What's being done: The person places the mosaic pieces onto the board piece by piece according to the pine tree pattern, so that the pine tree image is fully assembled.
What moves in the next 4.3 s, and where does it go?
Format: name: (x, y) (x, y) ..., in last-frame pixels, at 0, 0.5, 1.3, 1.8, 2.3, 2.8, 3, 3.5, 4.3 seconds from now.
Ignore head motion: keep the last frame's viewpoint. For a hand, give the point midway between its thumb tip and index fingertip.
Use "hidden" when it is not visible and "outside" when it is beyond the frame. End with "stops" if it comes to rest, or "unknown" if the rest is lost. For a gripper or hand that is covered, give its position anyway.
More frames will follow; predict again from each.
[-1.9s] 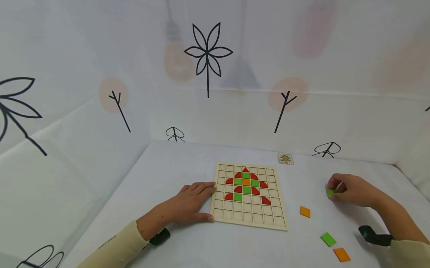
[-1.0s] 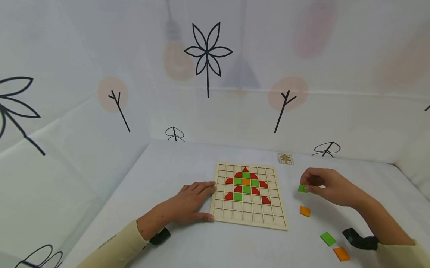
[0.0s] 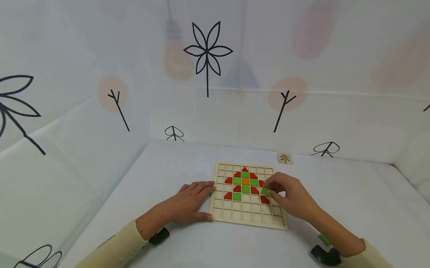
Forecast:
green square mosaic tile: (265, 191) (256, 197) stops
right hand: (272, 192) (263, 198) (263, 200) (262, 200) (271, 199) (296, 202) (306, 205) (309, 210) (303, 208)

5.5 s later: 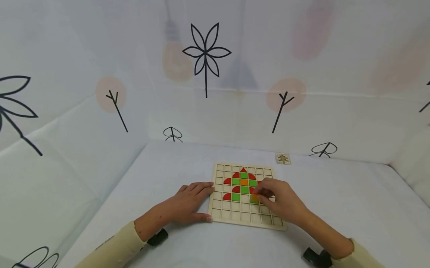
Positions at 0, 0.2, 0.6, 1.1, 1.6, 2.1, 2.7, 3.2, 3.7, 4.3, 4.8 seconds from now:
orange square mosaic tile: (255, 197) (251, 197) (246, 198) stops
right hand: (262, 199) (258, 198) (253, 197) (253, 198) (252, 199) (251, 200) (251, 199) (260, 200) (281, 201) (310, 222) (329, 240)

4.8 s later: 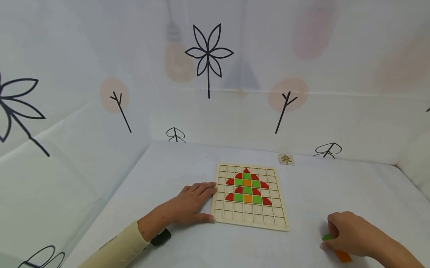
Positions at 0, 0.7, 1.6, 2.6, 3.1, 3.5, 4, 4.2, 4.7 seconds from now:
green square mosaic tile: (328, 238) (326, 234) (293, 212) (249, 203) (248, 206) stops
right hand: (333, 241) (332, 236) (298, 216) (256, 203) (256, 205) (255, 207) (254, 208) (255, 210) (267, 216)

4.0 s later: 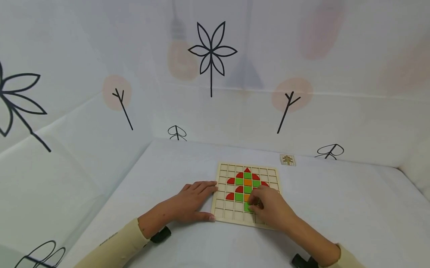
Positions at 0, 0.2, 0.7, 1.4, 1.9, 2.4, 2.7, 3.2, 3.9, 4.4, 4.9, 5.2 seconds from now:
orange square mosaic tile: (343, 258) (343, 258) (343, 258) (343, 258) (341, 258) (339, 257) (334, 250) (318, 242) (280, 222) (257, 215) (249, 215) (249, 216)
right hand: (255, 208) (255, 210) (268, 216) (312, 228) (343, 254) (350, 258) (344, 255) (325, 245) (285, 226) (260, 218) (254, 217) (254, 217)

